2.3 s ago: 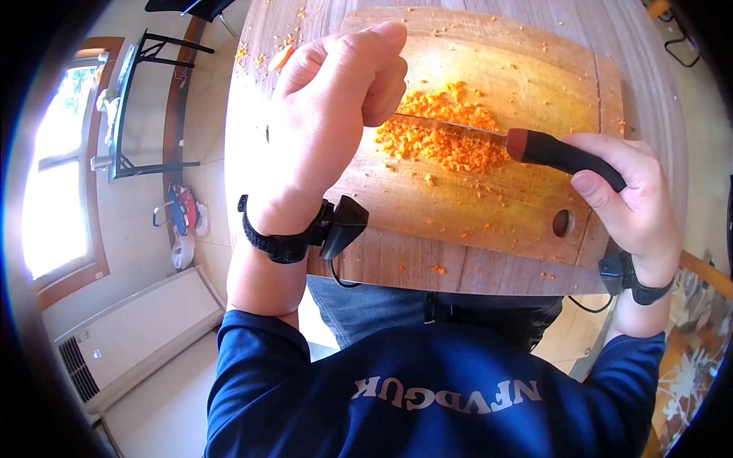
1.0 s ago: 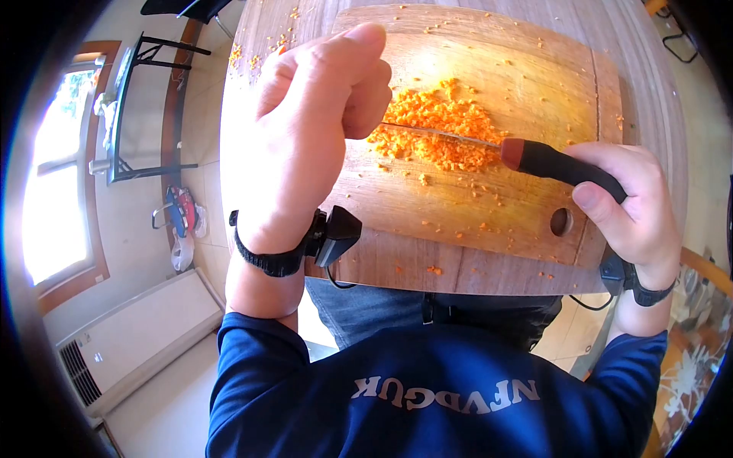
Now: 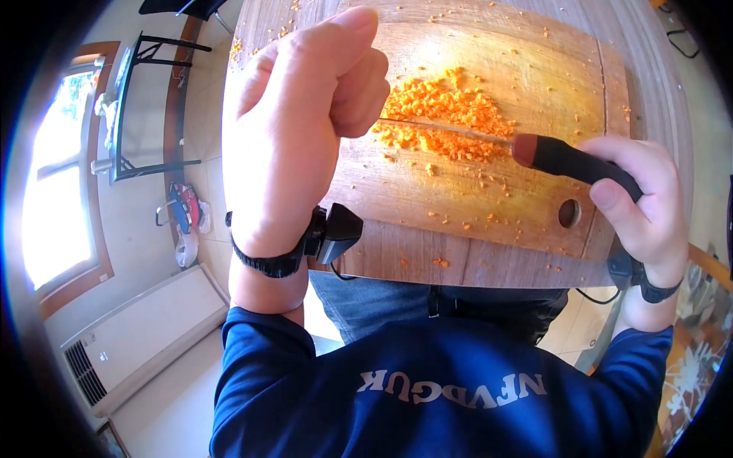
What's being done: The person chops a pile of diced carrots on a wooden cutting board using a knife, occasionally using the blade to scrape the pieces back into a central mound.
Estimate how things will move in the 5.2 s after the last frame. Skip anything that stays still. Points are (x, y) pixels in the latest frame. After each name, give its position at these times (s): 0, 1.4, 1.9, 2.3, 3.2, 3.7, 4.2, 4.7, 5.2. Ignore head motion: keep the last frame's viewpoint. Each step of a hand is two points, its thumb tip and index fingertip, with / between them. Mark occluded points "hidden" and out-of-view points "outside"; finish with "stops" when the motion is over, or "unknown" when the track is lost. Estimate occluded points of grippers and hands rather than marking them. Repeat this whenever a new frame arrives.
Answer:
kitchen knife with black and red handle: (505, 142) (496, 153) (490, 157) (485, 159) (480, 165) (489, 128) (493, 120) (503, 74) (500, 90)
left hand: (328, 12)/(300, 102) (374, 23)/(329, 99) (337, 20)/(301, 112) (317, 13)/(296, 113) (380, 29)/(344, 106) (317, 43)/(336, 36) (342, 82)/(339, 71) (337, 62)/(340, 48) (349, 82)/(351, 72)
right hand: (586, 189)/(587, 159) (571, 194)/(574, 168) (574, 202)/(574, 168) (567, 203)/(566, 171) (558, 211)/(564, 177) (583, 171)/(576, 149) (593, 159)/(585, 142) (586, 142)/(586, 93) (579, 142)/(577, 99)

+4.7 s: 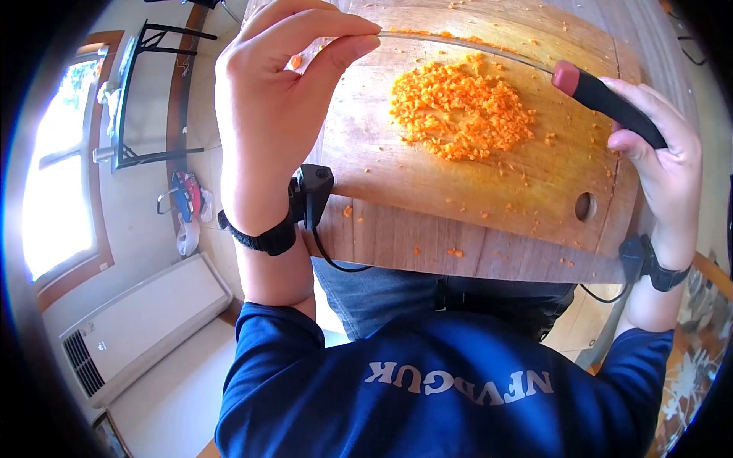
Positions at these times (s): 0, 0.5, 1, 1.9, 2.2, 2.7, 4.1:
kitchen knife with black and red handle: (530, 63) (525, 79) (525, 73) (520, 77) (527, 102) (528, 60) (526, 103)
left hand: (359, 40)/(363, 26) (369, 62)/(371, 52) (369, 54)/(370, 43) (367, 62)/(368, 53) (374, 87)/(371, 76) (375, 55)/(377, 32) (383, 97)/(381, 81)
right hand: (607, 137)/(607, 89) (599, 136)/(597, 94) (597, 137)/(598, 91) (594, 138)/(593, 92) (599, 157)/(601, 109) (603, 129)/(604, 83) (597, 161)/(599, 112)

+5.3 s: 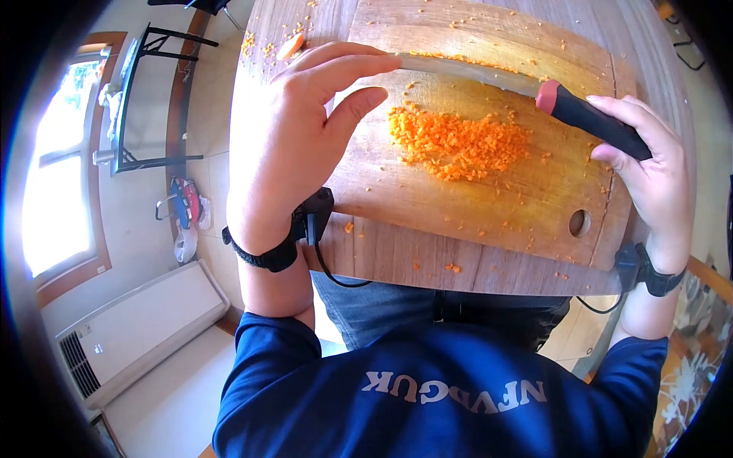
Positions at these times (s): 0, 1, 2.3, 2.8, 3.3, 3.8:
kitchen knife with black and red handle: (520, 84) (517, 142) (522, 121) (527, 111) stops
pile of diced carrots: (458, 142) (459, 155) (462, 126) (462, 117) stops
left hand: (379, 91)/(388, 63) (374, 113)/(357, 96) (374, 92)/(371, 81) (370, 79)/(360, 72) (373, 91)/(363, 87) (367, 80)/(351, 75)
right hand: (594, 152)/(596, 104) (620, 182)/(608, 144) (598, 155)/(604, 129) (608, 157)/(611, 120) (592, 155)/(594, 123) (604, 157)/(607, 120)

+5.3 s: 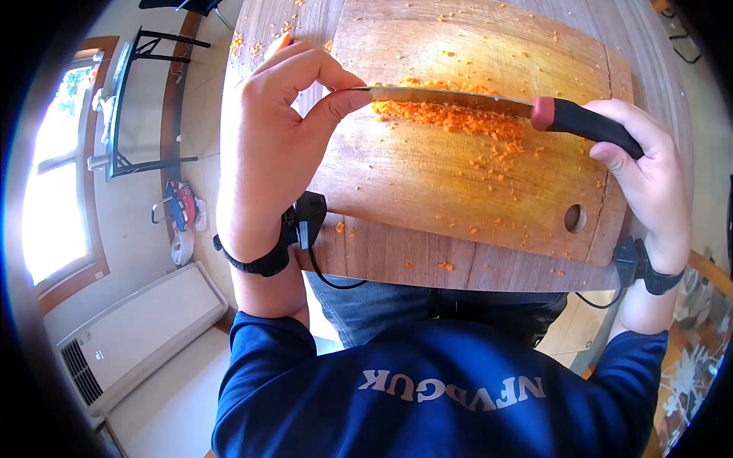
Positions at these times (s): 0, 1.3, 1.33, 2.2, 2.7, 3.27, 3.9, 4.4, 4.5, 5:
kitchen knife with black and red handle: (511, 108) (523, 105) (524, 105) (524, 101) (526, 91) (522, 95) (518, 90) (525, 82) (524, 78) (516, 85)
left hand: (360, 91)/(346, 86) (360, 87)/(353, 79) (359, 88)/(353, 80) (361, 89)/(354, 84) (358, 76)/(349, 70) (359, 80)/(350, 76) (356, 76)/(349, 70) (351, 65)/(343, 59) (353, 65)/(346, 58) (360, 74)/(350, 69)
right hand: (588, 149)/(588, 112) (608, 147)/(615, 108) (609, 148)/(617, 108) (600, 137)/(609, 107) (612, 140)/(624, 101) (598, 132)/(604, 99) (600, 133)/(606, 99) (604, 134)/(608, 94) (608, 132)/(612, 90) (592, 128)/(594, 95)

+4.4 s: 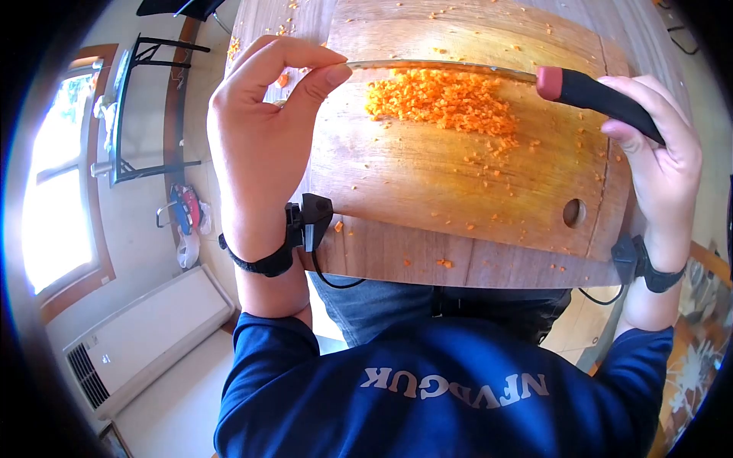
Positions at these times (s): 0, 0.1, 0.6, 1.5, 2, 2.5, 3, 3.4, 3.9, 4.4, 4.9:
kitchen knife with black and red handle: (514, 76) (513, 71) (506, 79) (506, 81) (504, 89) (508, 84) (503, 86) (503, 94) (508, 91) (502, 96) (503, 99)
left hand: (341, 67)/(332, 62) (343, 67)/(335, 60) (350, 75)/(341, 71) (352, 74)/(342, 69) (348, 78)/(337, 73) (344, 69)/(334, 66) (340, 74)/(331, 65) (343, 82)/(332, 76) (345, 69)/(331, 68) (340, 80)/(327, 76) (340, 88)/(330, 85)
right hand: (599, 126)/(603, 85) (603, 123)/(606, 80) (587, 120)/(588, 86) (586, 124)/(588, 90) (586, 130)/(590, 94) (592, 128)/(598, 91) (584, 127)/(591, 93) (584, 133)/(589, 99) (591, 131)/(598, 98) (584, 131)/(595, 99) (584, 137)/(594, 102)

